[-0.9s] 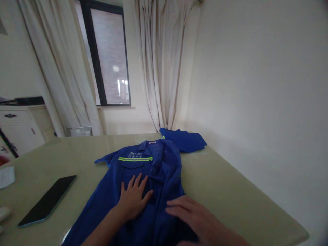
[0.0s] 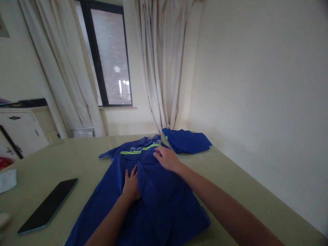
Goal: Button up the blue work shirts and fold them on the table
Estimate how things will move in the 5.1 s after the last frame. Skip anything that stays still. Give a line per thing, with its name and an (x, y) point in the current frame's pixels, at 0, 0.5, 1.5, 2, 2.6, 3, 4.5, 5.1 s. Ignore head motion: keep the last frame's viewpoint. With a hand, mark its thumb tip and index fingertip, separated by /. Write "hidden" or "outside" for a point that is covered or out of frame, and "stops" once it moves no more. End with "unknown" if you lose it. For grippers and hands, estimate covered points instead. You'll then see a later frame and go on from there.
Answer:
blue work shirt: (147, 178) (144, 173) (142, 175) (149, 175) (150, 169) (150, 170) (150, 162) (150, 163)
left hand: (144, 186)/(147, 170) (140, 168)/(140, 160) (144, 184)/(146, 168) (149, 177)/(146, 165) (149, 163)/(145, 156) (147, 168)/(148, 166) (153, 188)/(150, 175) (147, 182)/(150, 181)
right hand: (153, 154)/(153, 149) (189, 197)/(186, 185) (167, 147)/(170, 146) (188, 143)/(189, 143) (158, 189)/(159, 175) (160, 174)/(159, 161) (158, 172)/(157, 174) (153, 181)/(153, 181)

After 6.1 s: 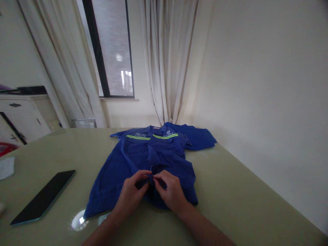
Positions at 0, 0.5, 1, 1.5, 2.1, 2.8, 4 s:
blue work shirt: (151, 159) (151, 158) (151, 159) (151, 159) (151, 160) (151, 160) (153, 166)
left hand: (148, 182)/(151, 174) (151, 176)/(149, 171) (147, 178)/(145, 172) (149, 177)/(146, 174) (148, 175)/(148, 170) (151, 178)/(150, 168) (148, 188)/(150, 174)
right hand: (155, 180)/(152, 179) (154, 179)/(152, 180) (153, 182)/(148, 181) (150, 185)/(148, 186) (146, 185)/(149, 182) (152, 182)/(155, 185) (204, 192)/(206, 199)

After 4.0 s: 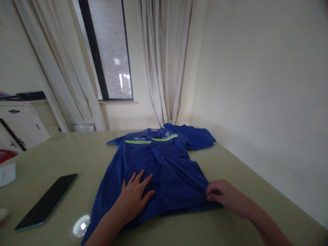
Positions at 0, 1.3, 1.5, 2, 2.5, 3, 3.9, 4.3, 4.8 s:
blue work shirt: (154, 167) (154, 169) (155, 168) (154, 169) (154, 169) (154, 170) (156, 172) (157, 179) (158, 180)
left hand: (150, 189)/(152, 175) (154, 184)/(156, 184) (153, 182)/(157, 183) (154, 179)/(157, 181) (154, 179)/(155, 180) (156, 179)/(153, 177) (154, 193)/(162, 191) (154, 205)/(167, 204) (157, 176)/(158, 176)
right hand: (205, 190)/(207, 197) (161, 180)/(159, 183) (159, 183)/(158, 182) (160, 179)/(158, 180) (160, 180)/(155, 179) (159, 180)/(156, 181) (155, 177)/(161, 174) (155, 179)/(161, 178) (165, 173)/(165, 175)

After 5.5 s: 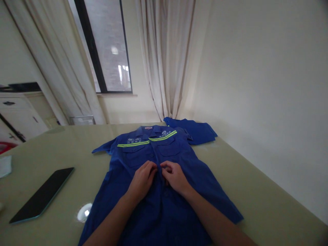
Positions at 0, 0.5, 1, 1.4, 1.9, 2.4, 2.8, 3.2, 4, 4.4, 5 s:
blue work shirt: (156, 176) (157, 177) (157, 177) (157, 177) (154, 177) (154, 185) stops
left hand: (155, 169)/(158, 171) (156, 168)/(159, 169) (157, 168)/(157, 168) (158, 171)/(161, 166) (148, 167)/(150, 158) (148, 188)/(154, 175) (151, 164)/(153, 165) (150, 166)/(151, 167) (149, 163)/(152, 163) stops
right hand: (161, 168)/(157, 168) (163, 170)/(160, 169) (160, 170)/(160, 169) (160, 167)/(161, 169) (159, 172)/(157, 163) (151, 166)/(156, 163) (159, 161)/(157, 163) (157, 163)/(155, 165) stops

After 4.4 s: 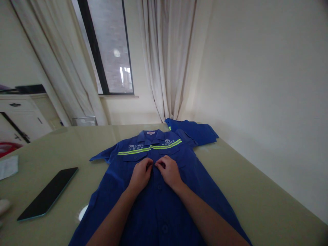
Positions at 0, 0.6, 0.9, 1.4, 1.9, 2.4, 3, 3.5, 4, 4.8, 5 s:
left hand: (150, 165)/(154, 165) (151, 164)/(154, 165) (154, 163)/(154, 165) (153, 164)/(153, 165) (154, 166)/(156, 166) (151, 165)/(150, 154) (155, 184)/(155, 168) (152, 165)/(154, 163) (154, 159)/(156, 161) (156, 160)/(158, 157) (156, 160)/(159, 161)
right hand: (156, 164)/(155, 165) (157, 165)/(155, 165) (157, 165)/(156, 165) (157, 165)/(155, 165) (157, 163)/(156, 165) (159, 164)/(163, 155) (170, 160)/(172, 160) (159, 157)/(161, 163) (160, 158)/(158, 161) stops

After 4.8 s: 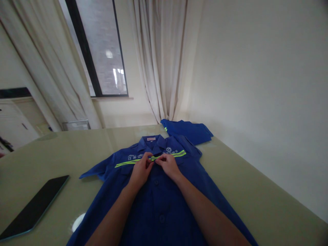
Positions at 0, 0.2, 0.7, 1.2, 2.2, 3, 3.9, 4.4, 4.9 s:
left hand: (152, 161)/(155, 159) (153, 162)/(156, 162) (155, 163)/(156, 158) (152, 162)/(154, 159) (154, 163)/(155, 157) (145, 157)/(147, 152) (103, 145)/(99, 151) (94, 161)/(90, 158) unknown
right hand: (156, 160)/(156, 162) (158, 158)/(156, 161) (193, 151)/(196, 148) unknown

